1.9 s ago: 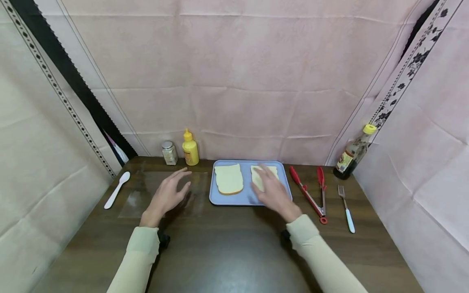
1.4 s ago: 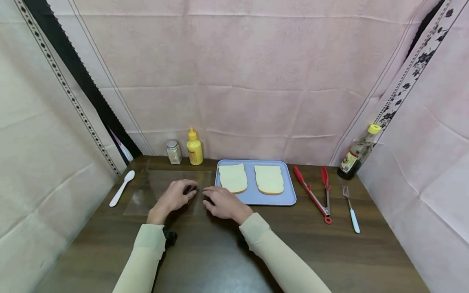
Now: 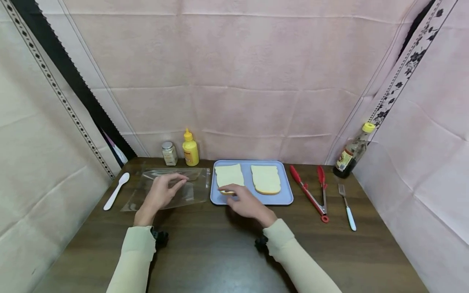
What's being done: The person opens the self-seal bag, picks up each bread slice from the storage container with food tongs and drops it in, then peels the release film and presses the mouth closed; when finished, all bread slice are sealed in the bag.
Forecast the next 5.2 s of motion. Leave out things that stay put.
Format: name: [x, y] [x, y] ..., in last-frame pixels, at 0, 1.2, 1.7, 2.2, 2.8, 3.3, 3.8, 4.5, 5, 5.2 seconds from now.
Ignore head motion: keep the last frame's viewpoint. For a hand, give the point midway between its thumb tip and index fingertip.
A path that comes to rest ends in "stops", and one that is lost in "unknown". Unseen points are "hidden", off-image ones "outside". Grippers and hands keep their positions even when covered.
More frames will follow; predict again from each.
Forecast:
red-tipped metal food tongs: [314, 193] [315, 193] [317, 191] [309, 193] [274, 200] [275, 200] [275, 199] [278, 193] [279, 188] [281, 188]
right hand: [221, 194] [315, 192] [317, 197] [305, 200] [273, 207] [273, 208] [275, 199] [282, 194] stops

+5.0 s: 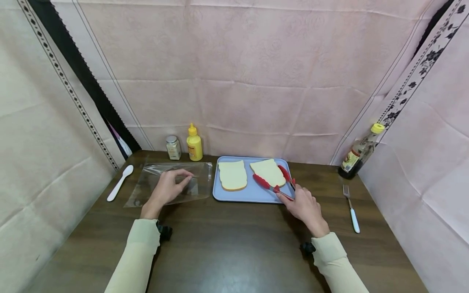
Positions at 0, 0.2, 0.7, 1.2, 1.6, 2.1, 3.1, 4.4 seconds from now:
red-tipped metal food tongs: [283, 187] [285, 187] [289, 180] [260, 179] [248, 187] [239, 192] [220, 187] [211, 183]
white bread slice: [268, 173] [269, 172] [270, 164] [238, 166] [221, 178] [212, 183] [196, 184] [189, 179]
right hand: [286, 190] [287, 190] [290, 182] [263, 181] [246, 188] [238, 192] [220, 187] [212, 180]

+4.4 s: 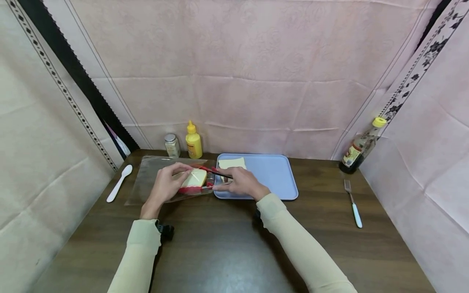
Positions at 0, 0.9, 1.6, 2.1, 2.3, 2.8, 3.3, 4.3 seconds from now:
red-tipped metal food tongs: [212, 181] [203, 180] [203, 181] [211, 181] [219, 181] [241, 182] [258, 182] [268, 184]
white bread slice: [232, 168] [232, 168] [232, 168] [232, 168] [232, 168] [232, 168] [240, 169] [246, 171]
right hand: [213, 179] [204, 179] [205, 181] [212, 181] [221, 183] [243, 184] [260, 185] [266, 184]

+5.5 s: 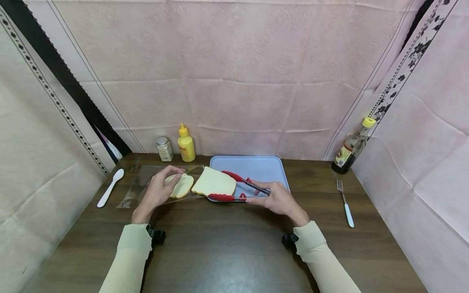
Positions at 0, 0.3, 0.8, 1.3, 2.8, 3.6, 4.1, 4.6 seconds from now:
red-tipped metal food tongs: [245, 191] [239, 193] [238, 194] [231, 191] [199, 186] [221, 183] [264, 172] [301, 176]
white bread slice: [215, 183] [209, 186] [204, 188] [200, 185] [179, 181] [169, 181] stops
right hand: [247, 192] [241, 193] [239, 195] [233, 191] [198, 186] [223, 184] [267, 176] [304, 179]

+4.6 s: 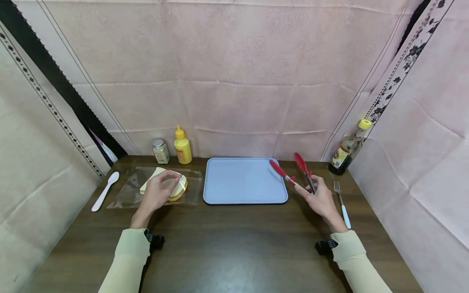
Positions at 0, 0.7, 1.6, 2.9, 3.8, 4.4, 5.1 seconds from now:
red-tipped metal food tongs: [298, 177] [307, 190] stops
left hand: [178, 178] [178, 179] [192, 169] [194, 174] stops
right hand: [302, 180] [308, 191] [247, 173] [195, 174] [193, 173] [197, 174] [199, 173]

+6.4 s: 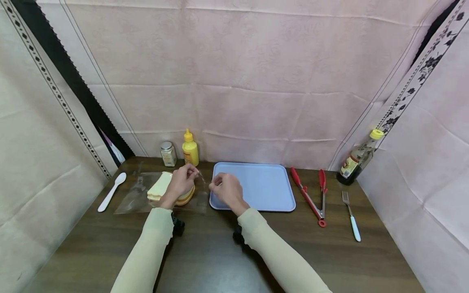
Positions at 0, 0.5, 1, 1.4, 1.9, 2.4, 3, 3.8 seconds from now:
clear self-seal plastic bag: [162, 193] [162, 192] [163, 191] [163, 192] [157, 193] [171, 185] [171, 189] [193, 191]
white bread slice: [183, 201] [183, 201] [183, 201] [183, 201] [184, 202] [189, 196] [193, 179] [205, 168]
white bread slice: [169, 187] [169, 187] [169, 187] [169, 187] [177, 188] [176, 186] [178, 185] [197, 183]
thin clear release film strip: [203, 181] [221, 210] [242, 225] [246, 225] stops
left hand: [196, 173] [195, 175] [196, 176] [197, 168] [190, 171] [188, 165] [181, 159] [184, 153]
right hand: [211, 185] [238, 216] [269, 229] [274, 227] [274, 223] [247, 231] [196, 193] [222, 174]

